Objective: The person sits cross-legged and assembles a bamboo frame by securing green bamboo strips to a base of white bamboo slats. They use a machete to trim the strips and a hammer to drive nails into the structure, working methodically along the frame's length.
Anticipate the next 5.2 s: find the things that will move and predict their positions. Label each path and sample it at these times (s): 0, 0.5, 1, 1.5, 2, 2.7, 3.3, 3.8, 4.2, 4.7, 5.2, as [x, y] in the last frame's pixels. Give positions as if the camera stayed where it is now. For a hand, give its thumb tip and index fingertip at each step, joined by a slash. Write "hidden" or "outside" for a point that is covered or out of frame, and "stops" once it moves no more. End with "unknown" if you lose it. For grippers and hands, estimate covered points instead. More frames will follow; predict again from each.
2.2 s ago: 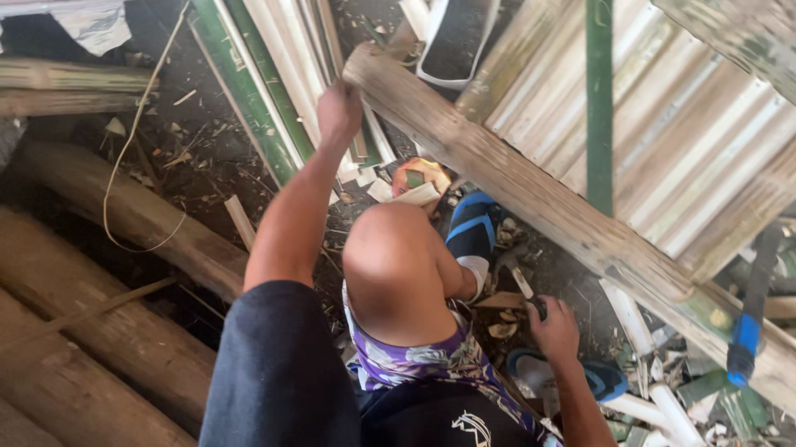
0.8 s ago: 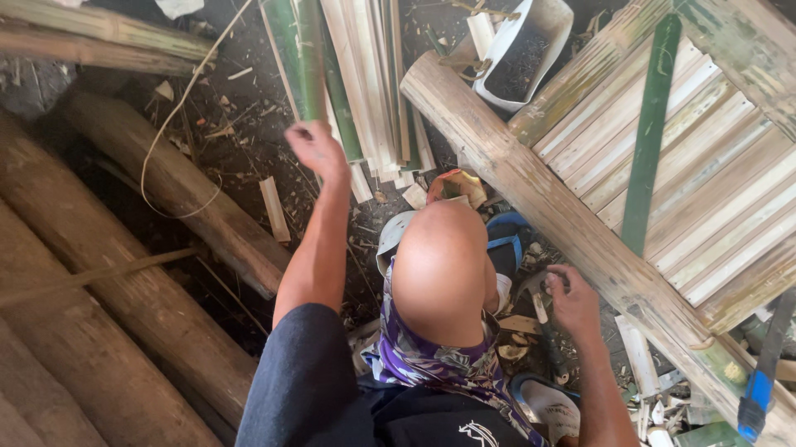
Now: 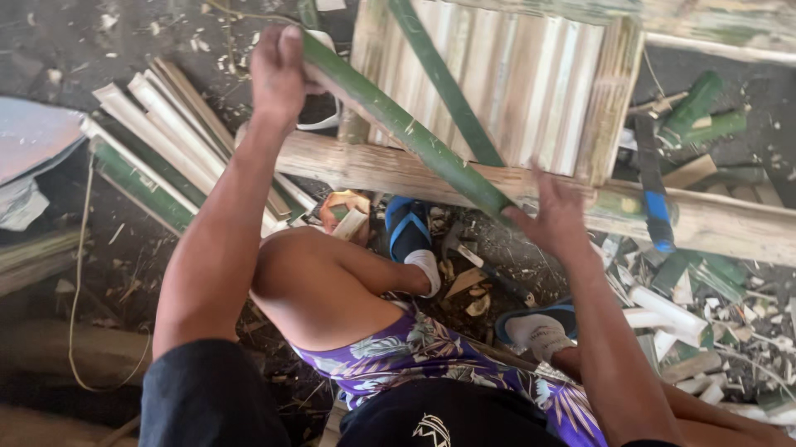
green bamboo strip: [400, 125] [478, 89] [503, 146] [579, 298] [563, 301] [557, 279] [500, 106] [497, 105] [501, 116] [498, 121] [497, 124]
machete with blue handle: [652, 184] [652, 184] [658, 214] [661, 265] [640, 250] [635, 240] [574, 163] [566, 163] [552, 179] [591, 197] [649, 251]
left hand: [292, 32]/[299, 34] [481, 115]/[474, 112] [514, 116]/[510, 120] [589, 296]/[574, 293] [575, 299]/[561, 292] [560, 286]/[549, 262] [492, 118]/[483, 113] [499, 152]/[516, 117] [498, 154]/[515, 114] [494, 152]/[512, 115] [492, 153]/[508, 116]
right hand: [507, 211]/[533, 166] [532, 195]/[544, 172] [654, 238]/[686, 217] [664, 301]/[688, 303] [662, 296]/[684, 295] [635, 284]/[651, 286] [560, 206]/[576, 202] [550, 196]/[566, 193] [550, 200]/[566, 194] [586, 214]/[600, 211] [670, 228]/[678, 226]

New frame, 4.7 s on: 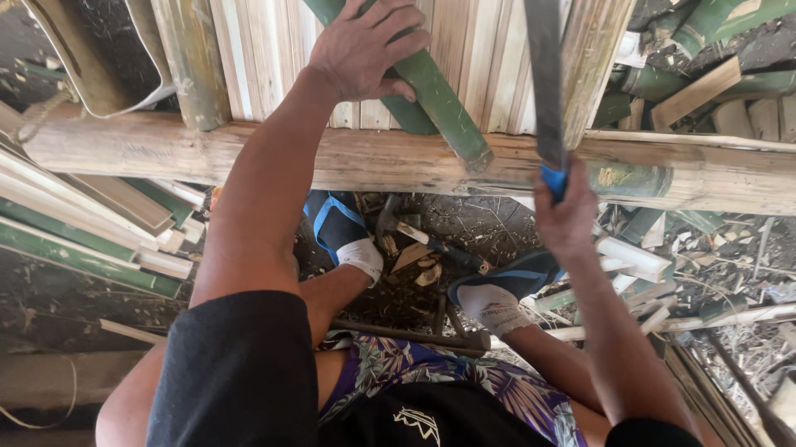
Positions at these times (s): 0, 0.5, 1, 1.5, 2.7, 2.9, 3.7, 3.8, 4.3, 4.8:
green bamboo strip: [404, 50] [405, 53] [405, 56] [405, 57] [403, 48] [402, 48] [406, 48] [408, 47] [511, 200] [531, 266]
machete with blue handle: [549, 112] [611, 174] [614, 169] [596, 161] [571, 158] [566, 157] [639, 162] [697, 179] [740, 244] outside
left hand: [409, 99]/[423, 38] [407, 100]/[418, 39] [408, 102]/[419, 37] [408, 102]/[419, 38] [407, 99]/[422, 35] [406, 101]/[421, 35] [409, 99]/[420, 39] [410, 96]/[424, 36] [569, 223]/[569, 175] [589, 245]/[562, 244]
right hand: [538, 173]/[557, 165] [644, 183]/[654, 180] [641, 179]/[654, 173] [624, 171]/[637, 171] [592, 170]/[608, 162] [587, 169]/[599, 161] [673, 181]/[679, 172] [711, 201]/[728, 192] [663, 281]/[680, 281] [694, 303]/[708, 301]

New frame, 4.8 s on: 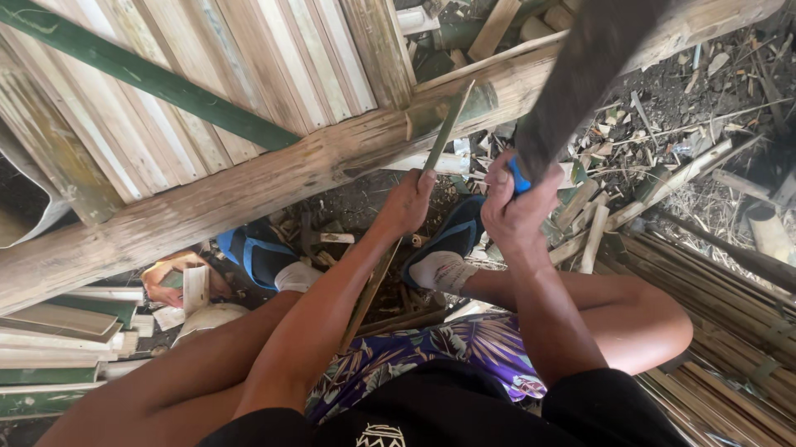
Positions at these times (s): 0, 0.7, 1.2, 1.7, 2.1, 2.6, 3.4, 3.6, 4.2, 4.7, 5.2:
green bamboo strip: [408, 214] [413, 212] [417, 206] [410, 205] [408, 210] [195, 72] [209, 73] [211, 59] stops
machete with blue handle: [566, 93] [537, 97] [470, 109] [463, 116] [451, 112] [447, 73] [401, 67] [417, 83] stops
claw hammer: [346, 238] [346, 238] [346, 238] [346, 238] [346, 238] [346, 238] [346, 238] [346, 238] [349, 237] [348, 208] [377, 153]
left hand: [430, 170]/[426, 184] [432, 177]/[425, 180] [447, 189]/[424, 168] [424, 209]/[413, 172] [425, 198]/[407, 170] [218, 111]/[238, 74] [190, 113]/[181, 74] outside [52, 206]/[46, 203] [17, 189]/[6, 189] [246, 107]/[246, 108]
right hand: [505, 167]/[518, 160] [498, 171]/[517, 158] [471, 159]/[489, 144] [463, 158]/[482, 140] [458, 155]/[476, 144] [437, 120]/[449, 120] [402, 121]/[406, 87] [369, 135]/[364, 121] [334, 244]/[327, 228] [329, 221]/[324, 202] [368, 190]/[370, 147]

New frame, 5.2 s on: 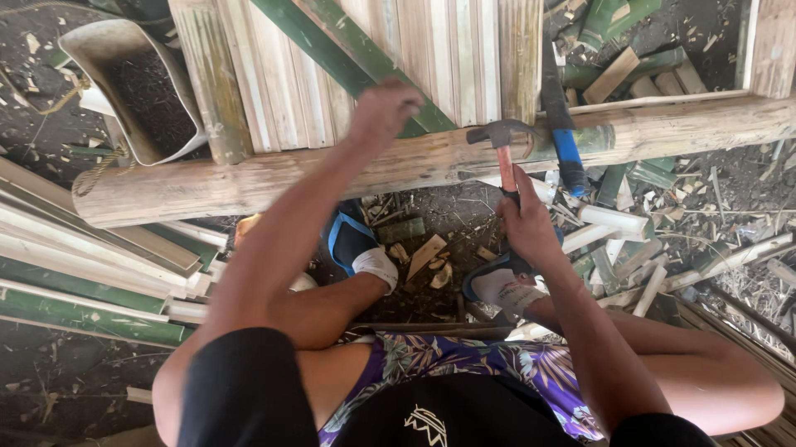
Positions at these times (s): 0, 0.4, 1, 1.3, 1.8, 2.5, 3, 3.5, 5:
green bamboo strip: [367, 52] [362, 57] [364, 60] [362, 59] [366, 59] [363, 65] [365, 59] [345, 44] hidden
claw hammer: [506, 171] [509, 158] [485, 140] [484, 136] [503, 112] [478, 137] [492, 143] [470, 158] outside
left hand: [415, 99]/[416, 100] [444, 130]/[443, 127] [438, 130]/[438, 128] [439, 133]/[440, 88] [410, 111]/[422, 90] [400, 100]/[410, 97] [399, 99]/[409, 95] [162, 86]/[149, 61] unknown
right hand: [504, 200]/[515, 164] [510, 186]/[519, 138] [490, 165]/[489, 115] [492, 155]/[485, 103] [506, 144]/[511, 97] [483, 160]/[482, 118] [483, 166]/[491, 125] [463, 179]/[465, 136] [347, 13]/outside

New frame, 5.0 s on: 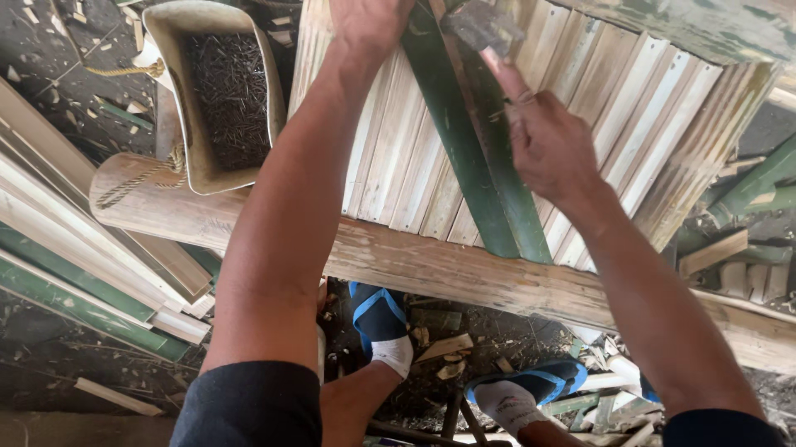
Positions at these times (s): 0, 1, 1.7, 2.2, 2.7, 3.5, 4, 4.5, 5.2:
green bamboo strip: hidden [491, 117] [485, 121] [492, 125] [486, 116] [468, 87] stops
scratched green bamboo strip: [81, 310] [81, 310] [81, 310] [81, 310] [81, 310] [81, 310] [81, 310] outside [148, 198]
claw hammer: [504, 75] [516, 21] [490, 19] [487, 83] outside [479, 110] [396, 258] [392, 259] [422, 265]
right hand: [513, 116]/[507, 71] [528, 61]/[515, 5] [510, 52]/[488, 9] [519, 62]/[491, 39] [534, 28]/outside [485, 167]/[489, 130] [405, 306]/[404, 278] [401, 321]/[397, 283] [505, 342]/[541, 320]

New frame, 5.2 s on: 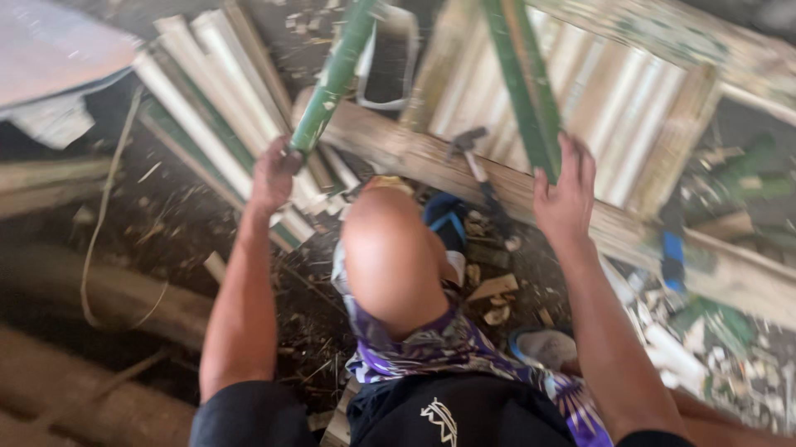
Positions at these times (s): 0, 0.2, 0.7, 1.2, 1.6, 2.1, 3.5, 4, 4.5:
scratched green bamboo strip: [336, 72] [487, 133] [541, 135] [552, 131] [580, 265] [574, 274] [573, 273] [569, 109] [572, 92]
machete with blue handle: [672, 230] [672, 230] [672, 230] [715, 213] [747, 280] outside [705, 255] [683, 185] [656, 141]
left hand: [297, 153]/[300, 144] [373, 101]/[381, 91] [490, 64]/[458, 52] [567, 116]/[552, 97] [623, 257]/[613, 249] [620, 274]/[608, 261] [610, 277]/[606, 256] [580, 98]/[546, 75] [570, 136]/[598, 107]
right hand: [540, 173]/[564, 135] [595, 187]/[641, 138] [586, 220]/[608, 200] [644, 244]/[685, 226] [684, 304]/[694, 299] [728, 303]/[752, 306] [670, 284]/[681, 291] [633, 228]/[640, 232] [613, 188]/[621, 192]

